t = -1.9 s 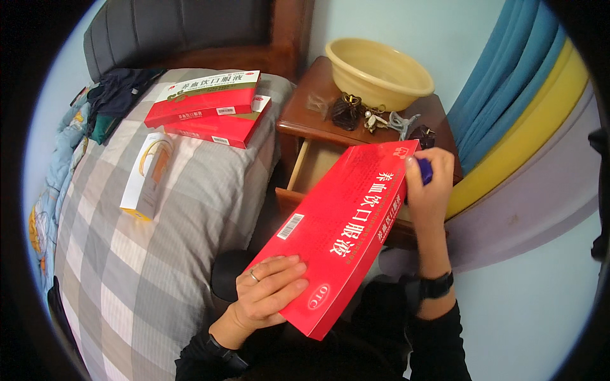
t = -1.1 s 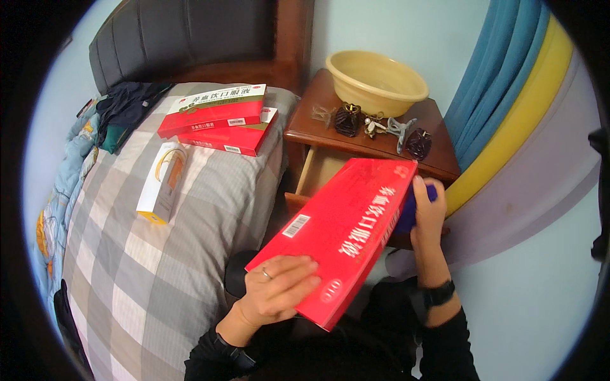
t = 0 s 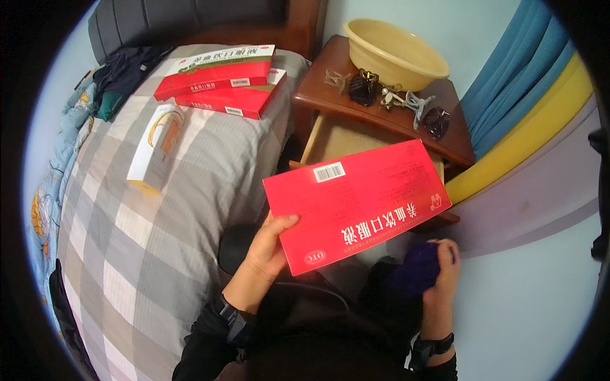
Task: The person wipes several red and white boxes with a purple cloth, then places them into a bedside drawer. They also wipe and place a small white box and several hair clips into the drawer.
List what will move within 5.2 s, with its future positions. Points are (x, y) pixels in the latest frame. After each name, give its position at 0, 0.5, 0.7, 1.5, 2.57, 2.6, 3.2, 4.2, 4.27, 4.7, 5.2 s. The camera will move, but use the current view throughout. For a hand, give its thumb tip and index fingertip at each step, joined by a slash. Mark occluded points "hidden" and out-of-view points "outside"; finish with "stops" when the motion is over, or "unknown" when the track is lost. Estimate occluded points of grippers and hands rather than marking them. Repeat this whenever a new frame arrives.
red and white medicine box: (357, 205) (357, 204) (353, 203) (351, 205) (355, 207) (355, 208) (346, 203) (372, 174) (369, 174) (371, 166) (378, 164)
purple cloth: (419, 267) (372, 199) (367, 184) (379, 179) (377, 227) (395, 219) (440, 235) (450, 200) (446, 201) (429, 212) (418, 216)
left hand: (295, 217)/(299, 197) (286, 207)/(298, 196) (288, 209)/(295, 196) (298, 216)/(299, 195) (290, 213)/(294, 199) (289, 212)/(293, 198) (266, 161)/(285, 163) (312, 168)/(299, 162) (313, 159)/(304, 162) (321, 139)/(321, 155) (336, 179)/(345, 158)
right hand: (441, 242)/(439, 236) (326, 231)/(339, 195) (343, 212)/(349, 179) (361, 170)/(389, 144) (369, 226)/(382, 200) (387, 217)/(401, 194) (442, 213)/(440, 207) (472, 182)/(459, 180) (465, 182)/(454, 181) (437, 203)/(433, 192) (416, 217)/(416, 204)

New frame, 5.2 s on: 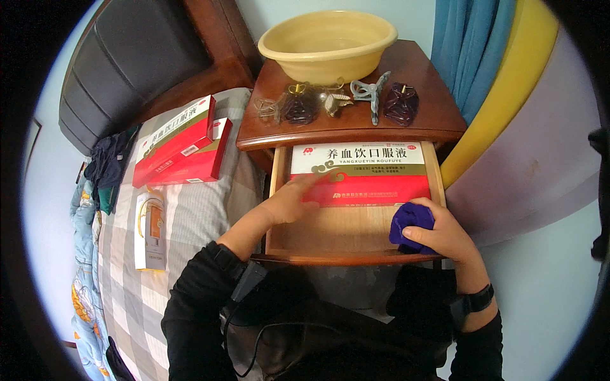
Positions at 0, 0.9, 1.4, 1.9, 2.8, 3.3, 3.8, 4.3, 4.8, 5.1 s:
red and white medicine box: (175, 139) (175, 139) (175, 145) (182, 157) (225, 192) (220, 199) (214, 207) (214, 213) (271, 223) (281, 227)
purple cloth: (411, 227) (406, 234) (407, 231) (406, 233) (294, 194) (257, 179) (248, 251) (270, 270) (255, 205) (285, 265)
left hand: (316, 207)/(320, 180) (254, 146)/(248, 133) (219, 157)/(201, 138) (183, 176)/(189, 179) (220, 231)/(236, 211) (219, 237)/(235, 217) (216, 250)/(233, 230) (204, 254)/(229, 239) (248, 289)/(263, 263) (253, 286)/(270, 263)
right hand: (405, 231)/(407, 210) (402, 247)/(402, 223) (405, 243)/(406, 218) (403, 242)/(404, 216) (286, 212)/(293, 167) (256, 193)/(252, 155) (252, 256)/(239, 227) (262, 281)/(250, 249) (245, 219)/(237, 177) (273, 275)/(260, 242)

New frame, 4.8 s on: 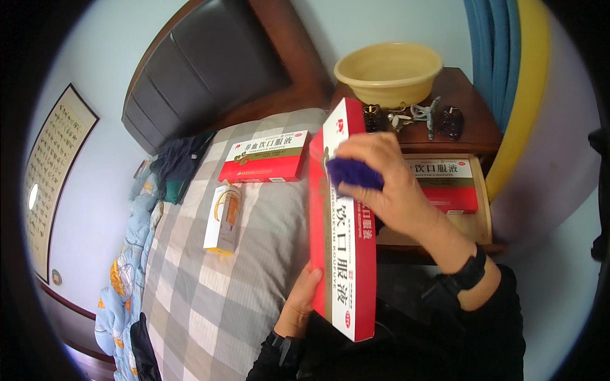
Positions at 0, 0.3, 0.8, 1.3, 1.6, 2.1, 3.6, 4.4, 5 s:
red and white medicine box: (343, 219) (351, 224) (364, 237) (348, 215) (360, 203) (436, 226) (394, 241) (386, 225) (371, 219)
purple cloth: (354, 175) (371, 217) (408, 117) (370, 300) (426, 250) (466, 295) (415, 231) (382, 194) (419, 210)
left hand: (318, 269)/(331, 253) (322, 267)/(337, 253) (324, 284)/(343, 264) (323, 269)/(336, 250) (339, 259)/(335, 235) (374, 293)/(373, 241) (358, 294)/(344, 259) (315, 258)/(325, 238) (281, 250)/(303, 237)
right hand: (344, 187)/(345, 154) (359, 229)/(359, 194) (393, 128)/(403, 97) (356, 313)/(362, 286) (398, 270)/(418, 224) (458, 286)/(458, 260) (413, 231)/(421, 204) (388, 208)/(385, 178) (421, 220)/(424, 198)

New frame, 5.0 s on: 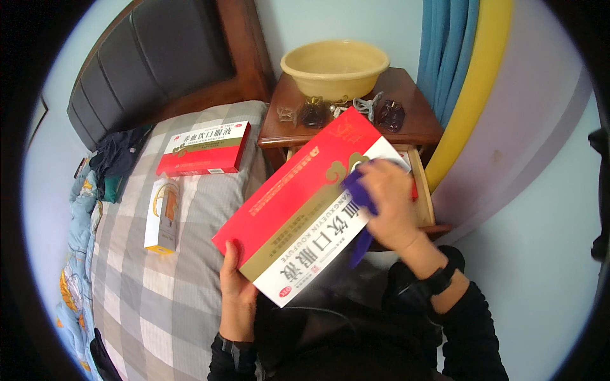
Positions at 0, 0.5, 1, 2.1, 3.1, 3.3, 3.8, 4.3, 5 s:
red and white medicine box: (313, 208) (340, 192) (359, 175) stops
red and white medicine box: (204, 149) (204, 149) (204, 149) (204, 149) (205, 151) (204, 146) (201, 147) (250, 189) (328, 213)
purple cloth: (362, 195) (431, 200) (439, 185) (399, 209) (399, 208) (399, 209) (399, 210) (404, 194) (342, 293)
left hand: (224, 242)/(245, 229) (262, 179)/(281, 179) (294, 158)/(303, 165) (323, 204)/(326, 197) (217, 163)/(229, 171) (216, 147)/(225, 159) (207, 146)/(210, 148) (230, 254)/(241, 234) (296, 255)/(311, 250)
right hand: (364, 205)/(367, 183) (426, 194)/(431, 179) (433, 176)/(440, 165) (402, 214)/(399, 199) (404, 216)/(399, 196) (405, 218)/(399, 198) (404, 218)/(399, 199) (399, 192)/(402, 175) (333, 318)/(333, 299)

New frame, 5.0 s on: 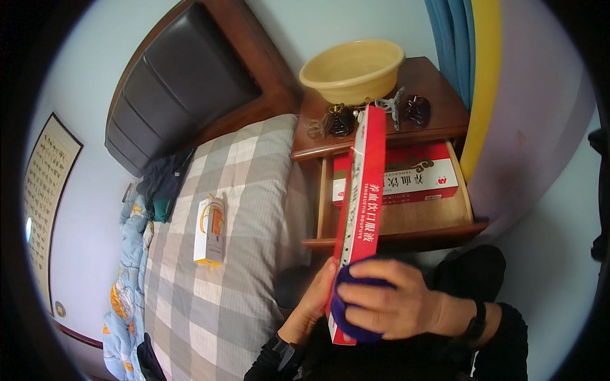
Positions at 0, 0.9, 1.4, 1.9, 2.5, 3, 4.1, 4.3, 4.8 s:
red and white medicine box: (360, 219) (358, 237) (364, 231) (373, 232) (371, 236) (371, 235) (378, 229) (366, 234) (372, 231)
purple cloth: (358, 300) (391, 125) (379, 292) (393, 244) (375, 231) (367, 187) (444, 169) (417, 188) (372, 211)
left hand: (332, 261)/(349, 255) (332, 267)/(346, 265) (333, 267)/(331, 252) (344, 268)/(339, 245) (353, 275)/(344, 245) (356, 278)/(345, 245) (323, 253)/(333, 233) (326, 259)/(334, 235) (344, 270)/(340, 235)
right hand: (350, 323)/(347, 306) (371, 143)/(382, 120) (378, 297)/(373, 286) (372, 275)/(373, 246) (363, 259)/(352, 232) (348, 206)/(339, 184) (436, 175)/(441, 160) (411, 198)/(412, 178) (347, 206)/(343, 180)

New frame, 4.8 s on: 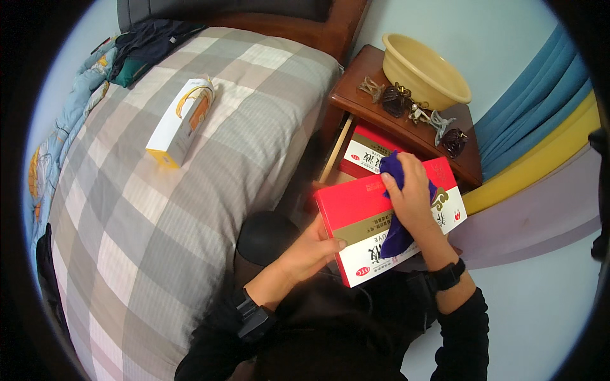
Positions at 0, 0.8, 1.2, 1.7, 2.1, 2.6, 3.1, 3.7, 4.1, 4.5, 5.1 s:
red and white medicine box: (391, 219) (386, 217) (396, 200) (397, 172) stops
small white and gold box: (181, 121) (181, 121) (181, 121) (181, 121) (181, 121) (181, 121) (181, 121) (183, 120) (250, 114) (394, 166) (403, 183)
purple cloth: (398, 200) (448, 225) (460, 235) (456, 219) (419, 225) (418, 224) (418, 226) (420, 224) (426, 218) (465, 178) (437, 173)
left hand: (345, 244)/(344, 204) (330, 234)/(336, 209) (339, 158)/(344, 166) (353, 174)/(353, 134) (343, 169)/(352, 132) (337, 162)/(349, 133) (334, 135)/(327, 103) (187, 119)/(175, 107) (214, 109)/(244, 106) (369, 153)/(391, 166) (388, 174)/(395, 178)
right hand: (375, 181)/(387, 156) (446, 231)/(456, 216) (462, 221)/(459, 215) (454, 209)/(460, 202) (420, 225)/(424, 215) (419, 225)/(427, 206) (418, 230)/(422, 208) (420, 226)/(422, 208) (425, 215)/(428, 200) (466, 176)/(477, 164) (423, 187)/(438, 168)

